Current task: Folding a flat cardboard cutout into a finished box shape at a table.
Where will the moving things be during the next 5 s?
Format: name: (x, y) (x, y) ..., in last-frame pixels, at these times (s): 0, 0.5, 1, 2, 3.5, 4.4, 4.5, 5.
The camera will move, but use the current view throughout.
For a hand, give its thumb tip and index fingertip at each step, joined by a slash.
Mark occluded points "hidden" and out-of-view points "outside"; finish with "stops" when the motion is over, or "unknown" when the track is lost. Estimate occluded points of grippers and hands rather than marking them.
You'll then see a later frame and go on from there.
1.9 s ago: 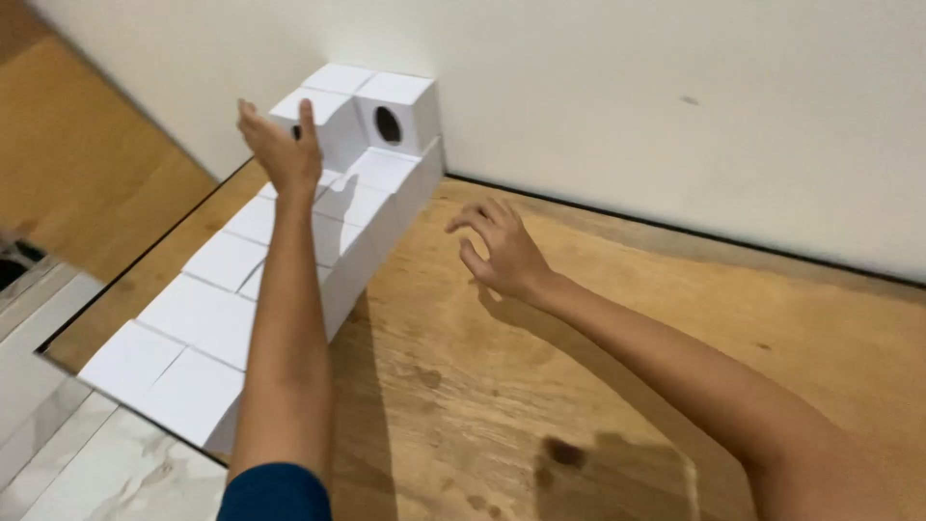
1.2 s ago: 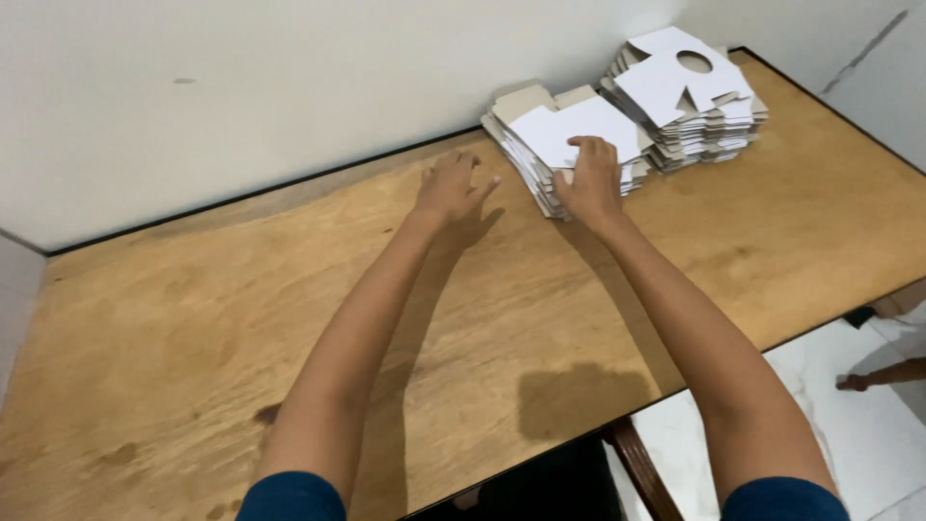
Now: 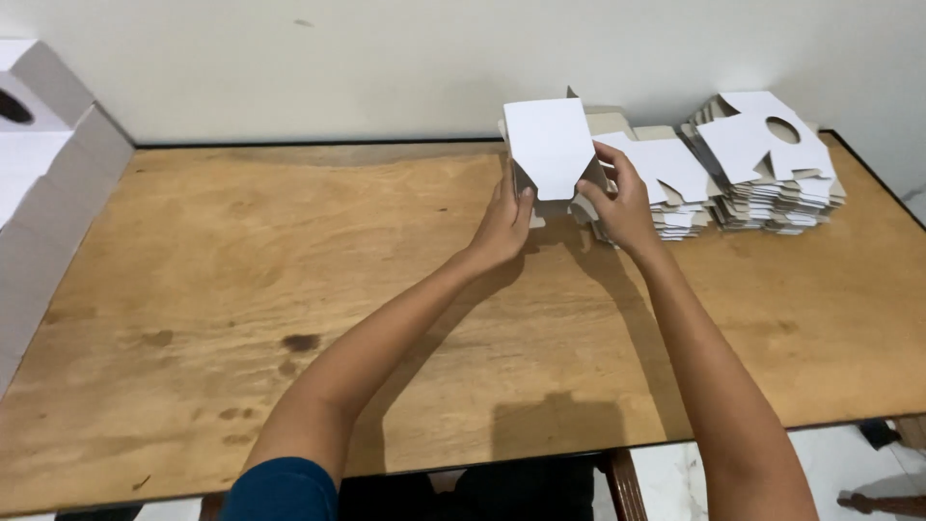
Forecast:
white cardboard box cutout with oval hole: (551, 149) (599, 225) (593, 263) (619, 245) (642, 271) (638, 267) stops
left hand: (529, 180)/(512, 151) (586, 300)/(547, 219) (598, 309)/(586, 244) (611, 314)/(607, 242) (611, 335)/(621, 279) (619, 323)/(617, 264) (619, 324)/(615, 265) (620, 339)/(613, 258)
right hand: (578, 183)/(593, 142) (652, 240)/(653, 206) (625, 293)/(620, 286) (648, 288)/(639, 268) (667, 283)/(665, 290) (659, 290)/(652, 282) (660, 291)/(652, 282) (648, 293)/(644, 283)

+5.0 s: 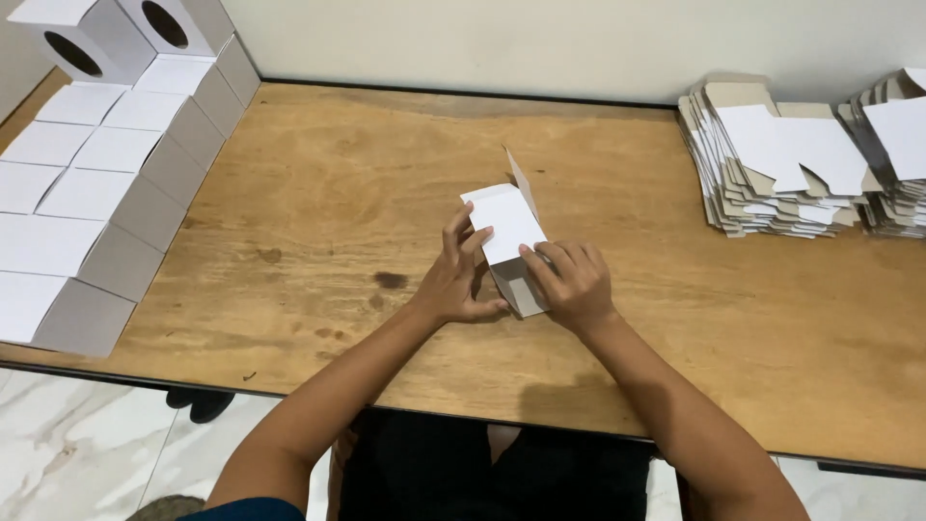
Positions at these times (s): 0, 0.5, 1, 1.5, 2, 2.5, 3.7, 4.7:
white cardboard box cutout with oval hole: (508, 236) (504, 231) (499, 222) (511, 233) (524, 208) (503, 211) (523, 209) (522, 204)
left hand: (511, 308)/(493, 231) (510, 305)/(489, 225) (514, 319)/(501, 232) (515, 321)/(511, 265) (483, 277)/(453, 256) (500, 262)/(481, 205) (498, 265)/(501, 271) (487, 251)/(498, 274)
right hand: (529, 261)/(521, 251) (529, 260)/(515, 248) (521, 263)/(514, 237) (550, 233)/(548, 222) (563, 232)/(576, 214) (517, 252)/(526, 245) (519, 252)/(509, 278) (521, 253)/(512, 288)

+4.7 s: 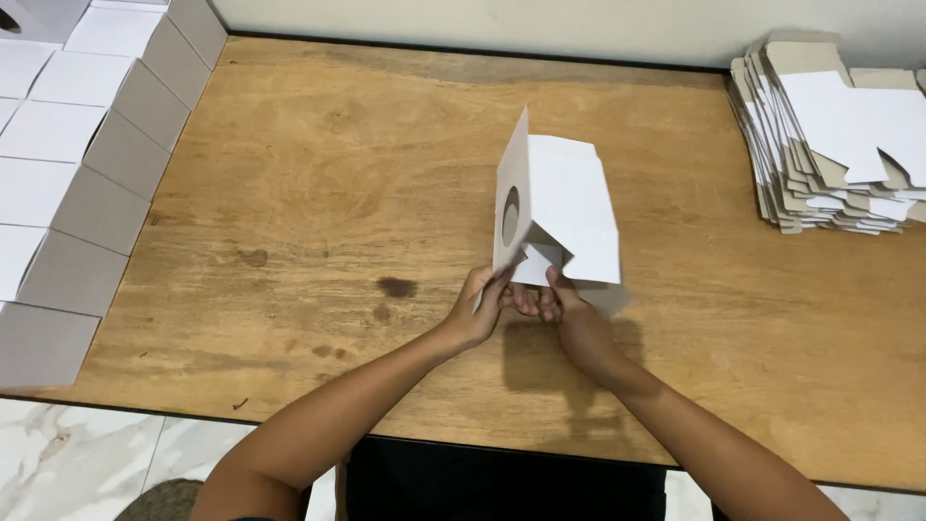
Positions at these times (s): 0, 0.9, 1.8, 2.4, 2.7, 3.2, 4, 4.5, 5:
white cardboard box cutout with oval hole: (556, 207) (547, 208) (550, 212) (549, 209) (549, 210) (537, 207) (540, 206) (557, 216) (515, 198)
left hand: (513, 265)/(525, 291) (526, 260)/(539, 292) (522, 256)/(532, 295) (527, 264)/(531, 294) (543, 267)/(538, 298) (536, 267)/(537, 299) (529, 266)/(530, 293) (526, 268)/(538, 292) (504, 262)/(512, 239)
right hand: (553, 267)/(540, 306) (542, 274)/(539, 305) (554, 265)/(546, 302) (545, 270)/(542, 307) (546, 275)/(544, 312) (535, 280)/(553, 269) (534, 281)/(548, 275) (548, 264)/(536, 301) (598, 261)/(550, 256)

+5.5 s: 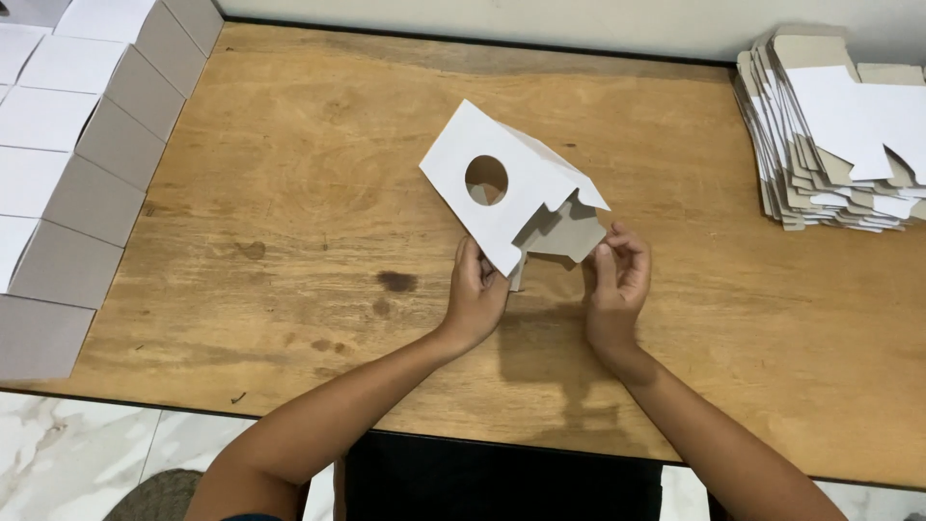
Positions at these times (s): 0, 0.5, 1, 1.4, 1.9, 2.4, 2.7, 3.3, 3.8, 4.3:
white cardboard box cutout with oval hole: (512, 191) (543, 186) (537, 192) (530, 186) (536, 192) (530, 195) (537, 195) (542, 199) stops
left hand: (506, 266)/(500, 236) (497, 248)/(507, 244) (472, 243)/(491, 238) (496, 247)/(497, 225) (513, 260)/(509, 245) (511, 255)/(517, 248) (518, 262)/(515, 254) (522, 261)/(532, 250) (523, 264)/(532, 254) (518, 257)/(531, 254)
right hand: (603, 248)/(612, 246) (578, 249)/(579, 231) (578, 259)/(597, 230) (564, 258)/(590, 246) (551, 262)/(593, 238) (532, 273)/(545, 247) (537, 268)/(543, 256) stops

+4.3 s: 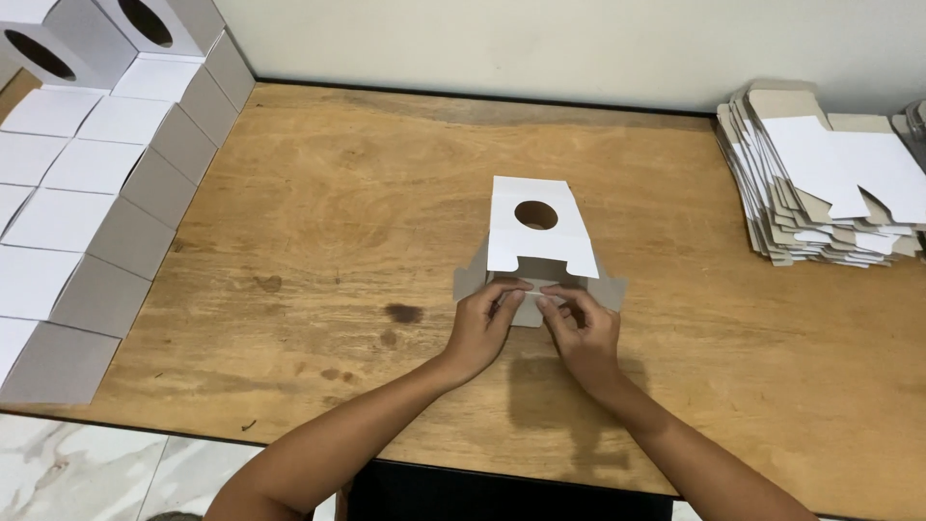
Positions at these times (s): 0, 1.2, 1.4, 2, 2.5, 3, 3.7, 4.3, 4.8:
white cardboard box cutout with oval hole: (538, 239) (531, 231) (529, 231) (517, 229) (524, 234) (539, 239) (534, 241) (505, 221) (520, 226)
left hand: (519, 288)/(531, 285) (497, 285)/(499, 257) (494, 284)/(500, 265) (498, 276)/(487, 253) (496, 294)/(486, 271) (527, 306)/(523, 291) (518, 298)/(508, 271) (515, 296)/(497, 272) (494, 284)/(500, 246)
right hand: (540, 302)/(544, 294) (555, 297)/(546, 295) (551, 291)/(554, 270) (551, 301)/(550, 305) (546, 314)/(580, 291) (560, 299)/(565, 289) (551, 305)/(560, 280) (559, 294)/(568, 265) (574, 292)/(580, 269)

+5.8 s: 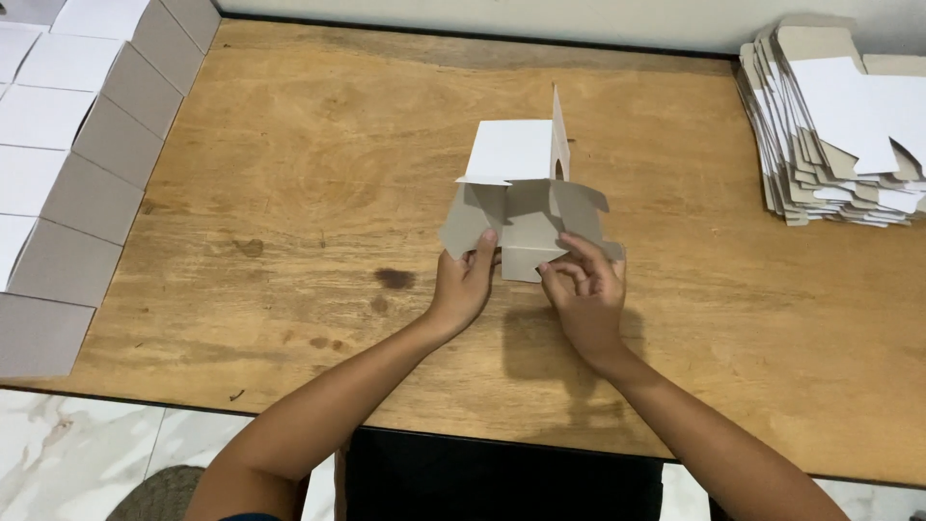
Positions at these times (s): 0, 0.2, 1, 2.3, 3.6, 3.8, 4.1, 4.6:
white cardboard box cutout with oval hole: (524, 192) (526, 192) (521, 197) (527, 188) (505, 209) (511, 205) (493, 204) (534, 189)
left hand: (491, 229)/(500, 220) (495, 235)/(507, 247) (527, 258)/(506, 228) (501, 228)/(491, 221) (529, 261)/(505, 217) (510, 256)/(488, 205) (500, 259)/(494, 217) (506, 273)/(488, 198)
right hand: (537, 270)/(561, 238) (543, 259)/(546, 229) (536, 269)/(543, 242) (558, 264)/(578, 262) (549, 259)/(558, 236) (549, 262)/(557, 249) (533, 278)/(544, 262) (554, 256)/(554, 258)

